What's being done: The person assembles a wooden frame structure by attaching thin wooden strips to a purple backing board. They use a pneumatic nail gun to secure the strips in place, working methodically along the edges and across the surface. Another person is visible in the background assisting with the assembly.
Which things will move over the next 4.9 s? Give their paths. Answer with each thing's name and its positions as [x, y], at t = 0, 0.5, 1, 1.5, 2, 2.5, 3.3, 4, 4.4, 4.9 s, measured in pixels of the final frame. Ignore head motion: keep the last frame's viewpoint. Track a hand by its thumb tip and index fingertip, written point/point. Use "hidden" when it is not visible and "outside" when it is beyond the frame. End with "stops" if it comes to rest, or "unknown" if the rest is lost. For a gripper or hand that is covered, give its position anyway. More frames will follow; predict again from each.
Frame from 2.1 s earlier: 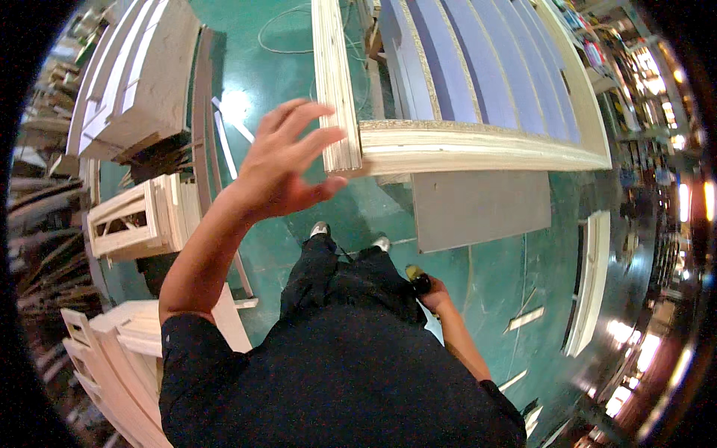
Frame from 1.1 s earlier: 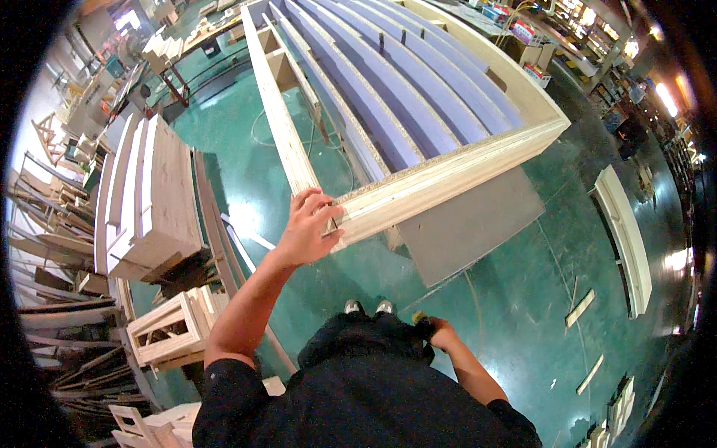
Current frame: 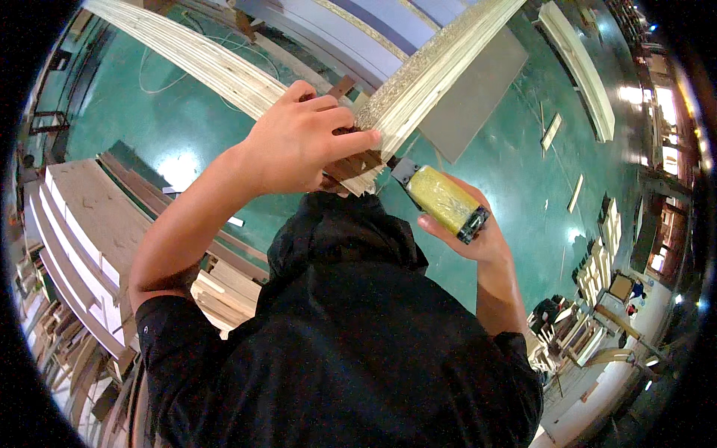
yellow pneumatic nail gun: [444, 202] [444, 207] [445, 213] [446, 216] [465, 233] [430, 193] [433, 193] [448, 244] [470, 248] [536, 221]
left hand: [332, 179]/[377, 138] [322, 169]/[376, 139] [331, 164]/[372, 139] [328, 169]/[371, 141] [323, 148]/[378, 134] [316, 173]/[389, 125] [318, 171]/[390, 121] [329, 169]/[385, 110] [455, 163]/[462, 149] [532, 167]/[522, 167]
right hand: [420, 226]/[438, 178] [420, 234]/[434, 185] [421, 242]/[445, 192] [424, 241]/[432, 204] [432, 252]/[439, 213] [399, 223]/[413, 188] [405, 221]/[412, 189] [449, 253]/[444, 230] [472, 255]/[471, 249] [527, 217]/[529, 210]

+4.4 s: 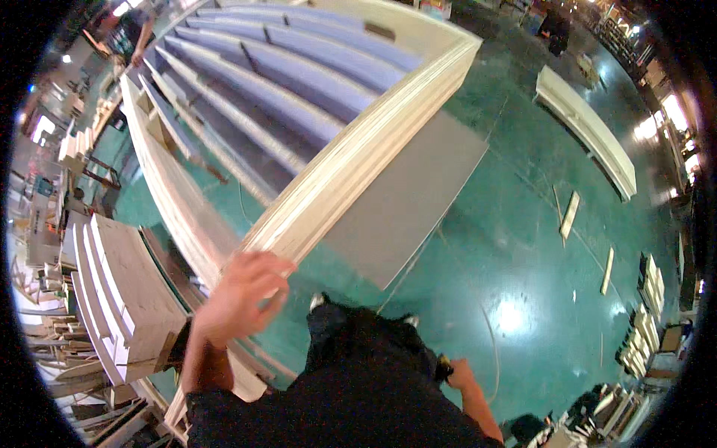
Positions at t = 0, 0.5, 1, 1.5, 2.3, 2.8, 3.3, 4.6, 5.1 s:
yellow pneumatic nail gun: [444, 367] [542, 324] [543, 201] [518, 102] [457, 64] [323, 2] outside outside hidden
left hand: [286, 297]/[288, 286] [491, 277]/[481, 278] [536, 175]/[538, 169] [526, 107]/[522, 105] [436, 43]/[431, 46] [382, 27]/[380, 30] [327, 27]/[327, 29] [288, 20]/[289, 23] [271, 14]/[273, 15]
right hand: [445, 375]/[446, 368] [530, 323]/[534, 314] [560, 221]/[560, 216] [524, 106]/[519, 101] [461, 66]/[460, 67] [319, 4]/[317, 6] outside outside outside

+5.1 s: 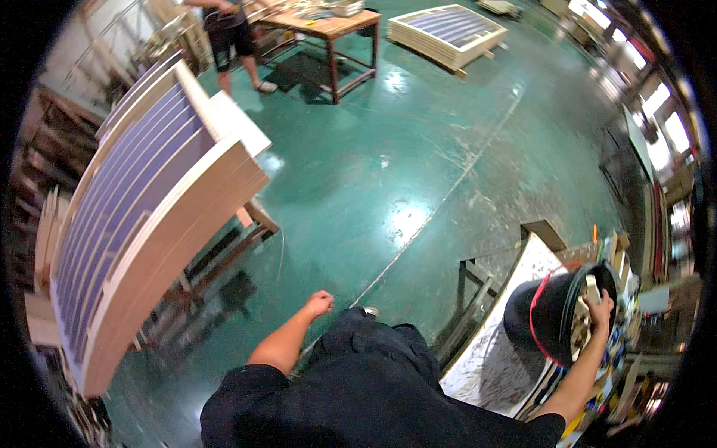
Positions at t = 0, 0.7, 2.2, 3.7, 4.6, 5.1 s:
small plywood block: hidden hidden [92, 352] [94, 330] stops
small plywood block: hidden hidden [79, 300] [103, 292] stops
left hand: [331, 302]/[332, 304] [333, 333]/[333, 331] [93, 353]/[89, 342] [93, 334]/[87, 322] [88, 320]/[86, 313] [89, 329]/[84, 321]
right hand: [585, 297]/[603, 287] [581, 278]/[590, 278] [96, 304]/[84, 298] [107, 287]/[107, 272] outside outside

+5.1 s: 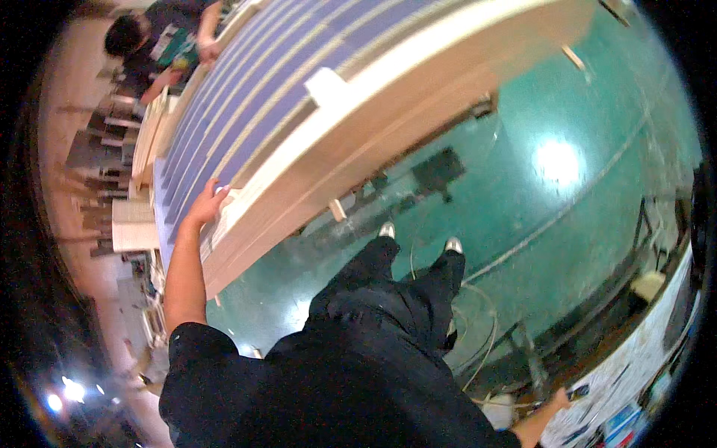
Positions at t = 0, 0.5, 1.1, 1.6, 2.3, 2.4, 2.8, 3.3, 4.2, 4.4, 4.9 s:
yellow pneumatic nail gun: [576, 393] [481, 233] [246, 192] [225, 189] [227, 183] [230, 182] [320, 122] [369, 55] [363, 55] [374, 52] [496, 197]
small plywood block: [326, 87] [326, 87] [326, 87] [326, 87] [326, 87] [326, 87] [326, 87] [338, 82] [338, 79] [338, 80] [319, 90]
left hand: [228, 192]/[218, 184] [235, 232]/[224, 183] [239, 236]/[226, 182] [238, 234]/[224, 180] [236, 234]/[223, 180] [236, 234]/[223, 180] [224, 212]/[221, 169] [346, 132]/[337, 67] [349, 126]/[339, 71] [349, 126]/[339, 70] [349, 149]/[342, 105]
right hand: [577, 383]/[581, 387] [476, 260]/[478, 243] [231, 207]/[224, 187] [224, 202]/[221, 180] [224, 194]/[224, 174] [225, 193]/[227, 173] [297, 139]/[292, 119] [395, 51]/[355, 43] [389, 53]/[363, 46] [401, 50]/[368, 44] [493, 210]/[495, 191]

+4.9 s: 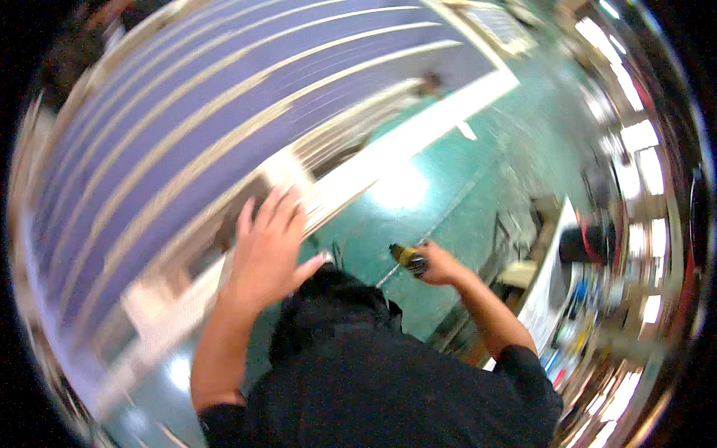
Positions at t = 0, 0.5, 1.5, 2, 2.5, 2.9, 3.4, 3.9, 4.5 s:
yellow pneumatic nail gun: [409, 260] [451, 347] [479, 369] hidden hidden hidden [495, 410] hidden hidden
left hand: [310, 261]/[298, 209] [268, 254]/[263, 210] [251, 234]/[244, 207] [294, 256]/[285, 236] [163, 346]/[146, 333] [167, 344]/[153, 331] [146, 331]/[142, 327] [154, 344]/[147, 338] [158, 337]/[147, 330]
right hand: [415, 277]/[412, 258] [445, 354]/[454, 355] [481, 370]/[492, 371] [447, 408]/[454, 420] outside [271, 178]/[255, 156] [257, 180]/[257, 164] [265, 187]/[257, 167] [290, 165]/[285, 145]

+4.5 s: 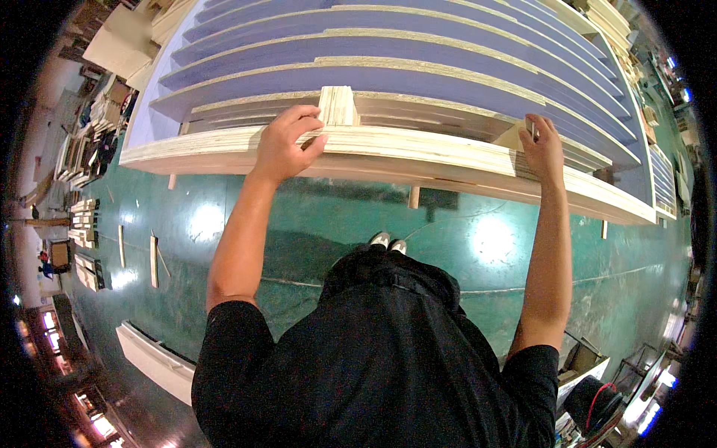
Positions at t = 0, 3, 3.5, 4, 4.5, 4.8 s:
left hand: [324, 136]/[320, 122] [298, 123]/[297, 120] [316, 128]/[310, 125] [321, 133]/[315, 126] [179, 121]/[232, 67] [175, 116]/[219, 74]

